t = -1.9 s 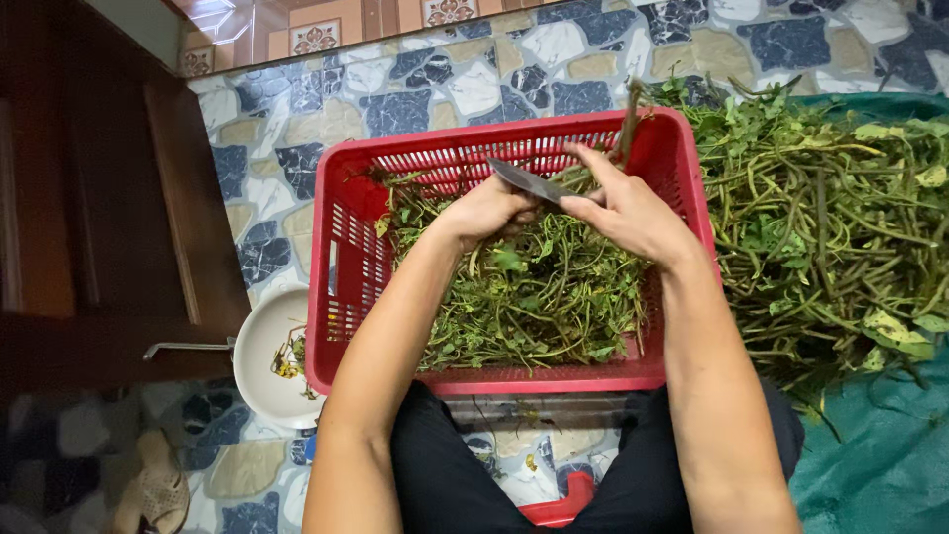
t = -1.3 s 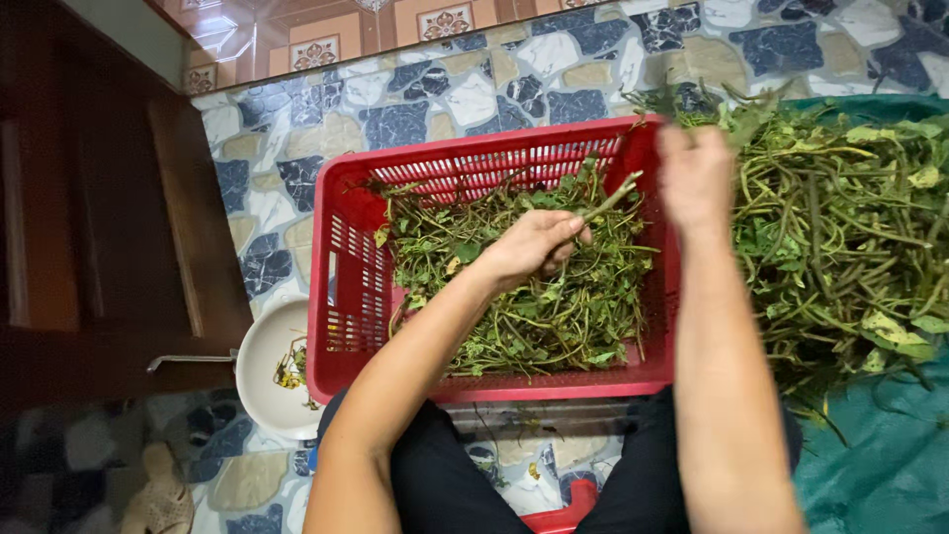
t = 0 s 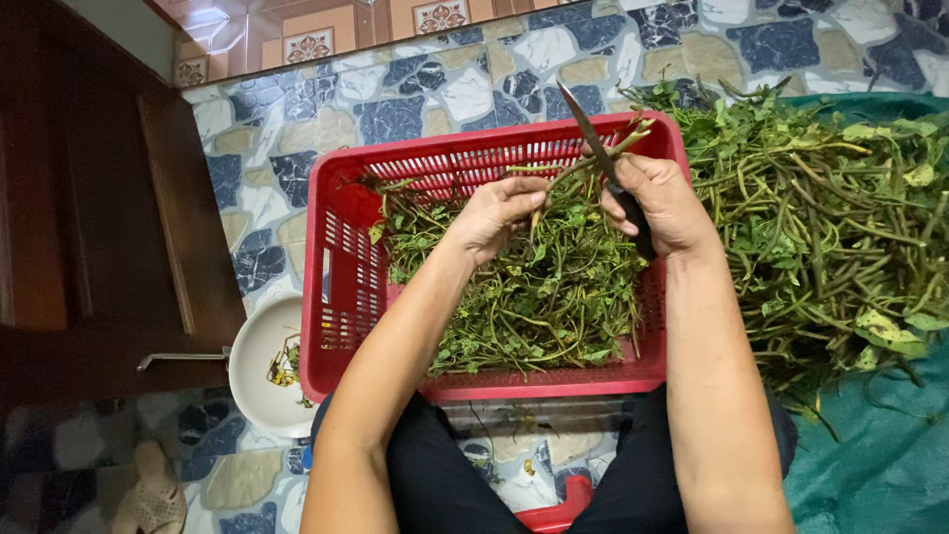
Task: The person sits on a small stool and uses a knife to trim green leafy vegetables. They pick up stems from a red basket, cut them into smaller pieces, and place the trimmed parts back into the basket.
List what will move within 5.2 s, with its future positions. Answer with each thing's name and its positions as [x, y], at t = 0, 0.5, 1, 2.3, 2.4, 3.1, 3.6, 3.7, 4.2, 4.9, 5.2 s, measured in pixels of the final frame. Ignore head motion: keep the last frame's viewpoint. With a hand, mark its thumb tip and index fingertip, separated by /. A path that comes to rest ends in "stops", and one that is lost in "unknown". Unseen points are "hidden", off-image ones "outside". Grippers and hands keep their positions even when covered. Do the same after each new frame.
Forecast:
black-handled knife: [607, 166] [555, 184] [669, 140] [785, 109] [797, 103] [683, 144] [654, 129] [747, 112] [692, 163] [704, 144] [694, 179]
branched green vegetable stem: [575, 168] [544, 178] [617, 157] hidden hidden hidden hidden hidden hidden hidden hidden
long curved green stem: hidden hidden hidden [612, 227] [599, 222] [613, 188] [630, 189] [630, 175] hidden hidden hidden
brownish leafy stem: hidden hidden hidden hidden hidden hidden hidden hidden hidden [575, 171] [579, 134]
left hand: [542, 199]/[546, 186] [512, 180]/[517, 177] [539, 218]/[557, 197] [637, 188]/[652, 199] [619, 183]/[634, 192] [597, 198]/[610, 203] [622, 192]/[631, 190] [622, 187]/[628, 180] [603, 192]/[603, 184] [559, 191]/[564, 193] [547, 153]/[555, 152]
right hand: [621, 163]/[598, 172] [570, 187]/[550, 174] [677, 129]/[644, 130] [766, 122]/[779, 134] [789, 119]/[845, 113] [685, 155]/[677, 147] [660, 148]/[681, 143] [739, 124]/[822, 93] [687, 121]/[672, 128] [700, 122]/[705, 103] [685, 139]/[669, 105]

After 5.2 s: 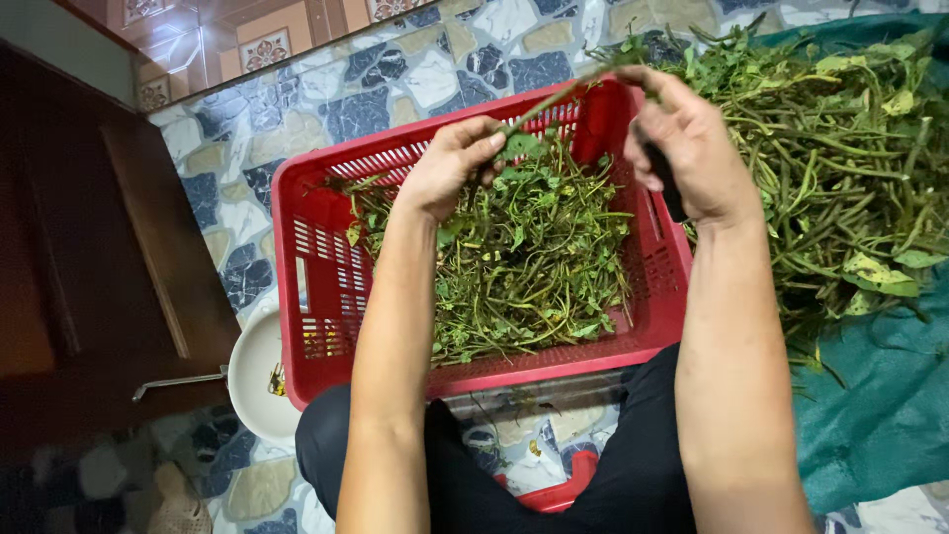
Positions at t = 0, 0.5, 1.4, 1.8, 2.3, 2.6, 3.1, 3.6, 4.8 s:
black-handled knife: [652, 151] [578, 127] [727, 53] [553, 186] [547, 164] [531, 183] [701, 78] [567, 137] [694, 109]
brownish leafy stem: [531, 116] [539, 118] [561, 155] [563, 165] [526, 176] [538, 178] [571, 174] [579, 138] hidden
left hand: [503, 138]/[512, 136] [486, 141]/[489, 133] [552, 168]/[566, 184] [541, 187]/[554, 189] [493, 194]/[509, 194] [505, 192]/[520, 199] [552, 193]/[566, 202] [564, 161]/[576, 164] [643, 206]/[633, 180]
right hand: [636, 110]/[620, 75] [591, 146]/[587, 144] [721, 69]/[801, 52] [561, 199]/[571, 140] [561, 186]/[570, 125] [548, 197]/[554, 179] [698, 93]/[708, 94] [578, 148]/[570, 161] [690, 126]/[716, 107]

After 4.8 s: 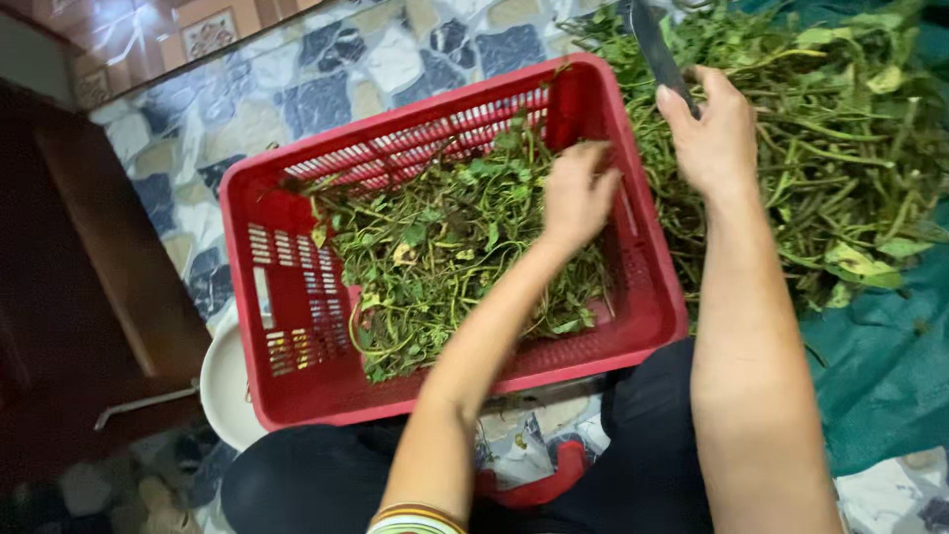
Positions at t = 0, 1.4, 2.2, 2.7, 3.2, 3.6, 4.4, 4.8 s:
black-handled knife: [667, 71] [595, 104] [613, 84] [606, 81] [623, 57] [630, 51] [574, 90] [566, 117]
tangled bunch of leafy greens: [556, 252] [564, 224] [516, 192] [538, 220] [538, 220] [538, 220] hidden hidden
long thick yellow-green stem: hidden hidden hidden [563, 130] [563, 138] [564, 144] [640, 19] [595, 54]
left hand: [616, 178]/[605, 150] [538, 225]/[555, 210] [435, 225]/[450, 185] [501, 141]/[513, 120] [537, 163]/[530, 154] [528, 140]/[520, 146] [533, 90]/[548, 78] [531, 111]/[542, 124]
right hand: [664, 92]/[691, 68] [598, 124]/[615, 102] [612, 109]/[625, 88] [598, 117]/[612, 78] [622, 98]/[627, 67] [630, 90]/[635, 53] [581, 128]/[617, 15] [575, 146]/[596, 43]

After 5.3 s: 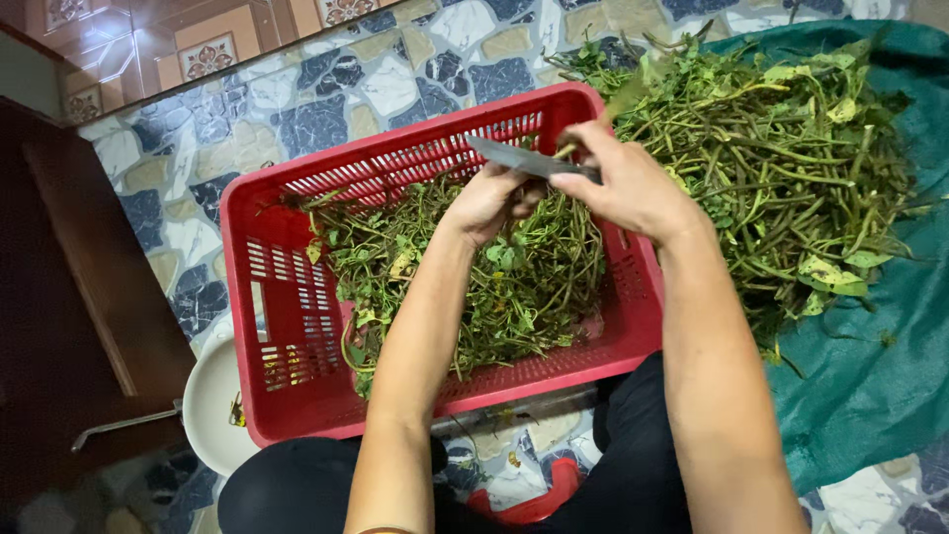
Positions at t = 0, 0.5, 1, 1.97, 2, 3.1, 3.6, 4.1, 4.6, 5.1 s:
black-handled knife: [546, 166] [594, 102] [626, 121] [535, 144] [527, 150] [599, 156] [498, 163] [578, 186] [503, 176] [514, 160]
long thick yellow-green stem: [578, 139] [588, 129] [535, 139] [489, 142] [489, 143] [510, 129] [532, 128] [509, 142] [534, 160] [511, 153]
left hand: [530, 161]/[543, 169] [553, 184]/[561, 174] [521, 159]/[529, 148] [479, 163]/[487, 155] [479, 161]/[487, 153] [478, 159]/[490, 152] [487, 160]/[493, 163] [484, 168]/[486, 167] [489, 176]/[501, 177] [486, 173]/[496, 168]
right hand: [559, 183]/[565, 134] [603, 114]/[606, 110] [625, 142]/[631, 55] [561, 158]/[561, 139] [556, 167]/[557, 143] [583, 117]/[572, 117] [516, 181]/[513, 116] [547, 145]/[541, 108] [529, 182]/[534, 149] [534, 174]/[538, 106]

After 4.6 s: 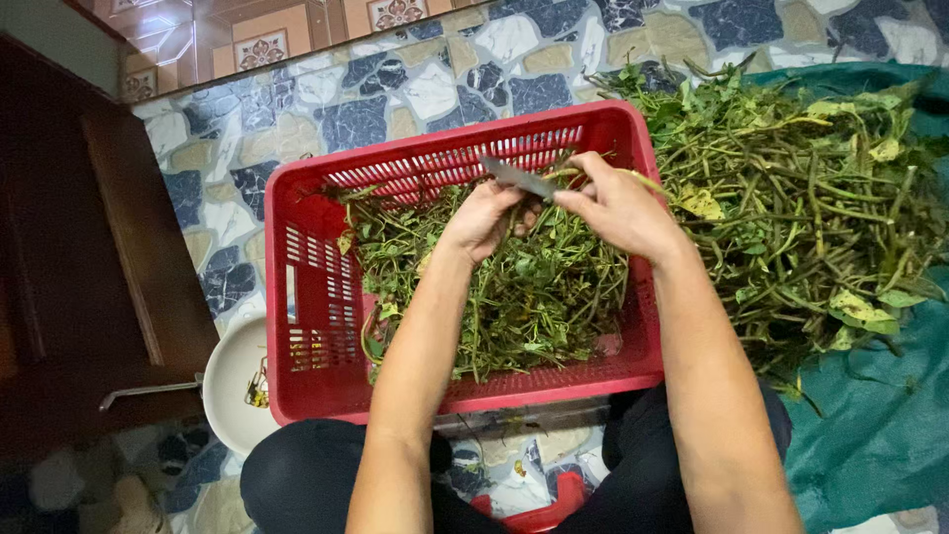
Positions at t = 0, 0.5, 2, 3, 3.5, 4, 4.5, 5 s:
black-handled knife: [540, 187] [555, 172] [598, 145] [684, 100] [671, 158] [737, 81] [660, 117] [592, 171]
long thick yellow-green stem: [575, 174] [555, 164] [576, 172] [582, 163] [554, 172] hidden hidden hidden
thin green vine stem: hidden hidden hidden hidden hidden hidden [606, 220] [581, 129]
left hand: [525, 187]/[536, 188] [523, 183]/[533, 179] [555, 174]/[567, 167] [534, 190]/[546, 196] [526, 169]/[537, 175] [555, 182]/[555, 173] [613, 228]/[606, 223] [561, 162]/[573, 161]
right hand: [565, 195]/[572, 164] [573, 187]/[582, 123] [612, 165]/[608, 164] [692, 121]/[693, 123] [661, 144]/[683, 96] [731, 113]/[774, 87] [663, 138]/[697, 94] [597, 170]/[583, 138]

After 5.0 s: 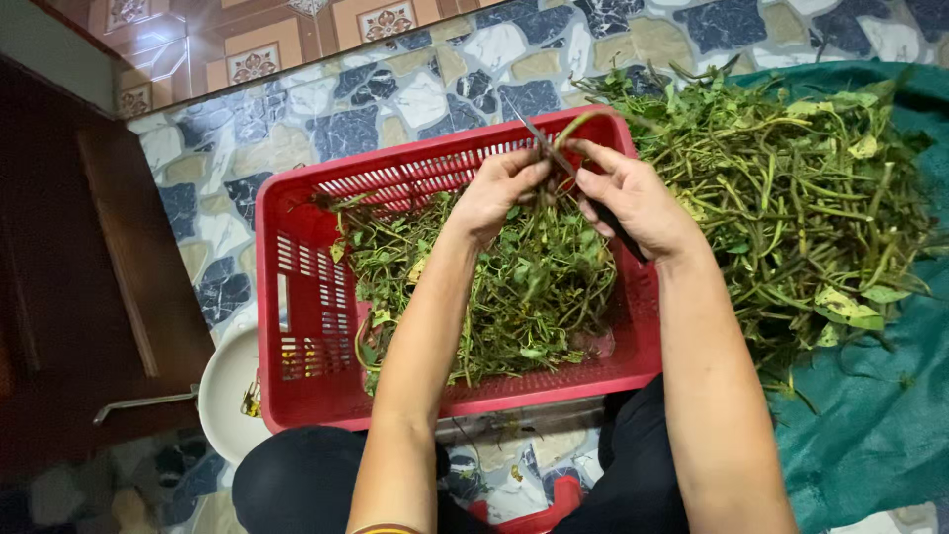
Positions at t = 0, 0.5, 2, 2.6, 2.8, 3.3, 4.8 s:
black-handled knife: [575, 178] [623, 164] [705, 135] [711, 87] [617, 128] [599, 135] [625, 144]
thin green vine stem: [564, 136] [572, 164] [556, 190] [593, 170] [549, 183] [584, 179] [602, 205]
left hand: [546, 169]/[558, 168] [525, 193]/[534, 198] [541, 179]/[557, 181] [527, 221]/[537, 217] [526, 207]/[534, 204] [569, 194]/[582, 193] [525, 223]/[523, 215]
right hand: [578, 177]/[566, 145] [619, 138]/[608, 150] [698, 124]/[758, 83] [704, 101]/[724, 78] [632, 148]/[680, 87] [615, 153]/[623, 152] [628, 140]/[621, 157]

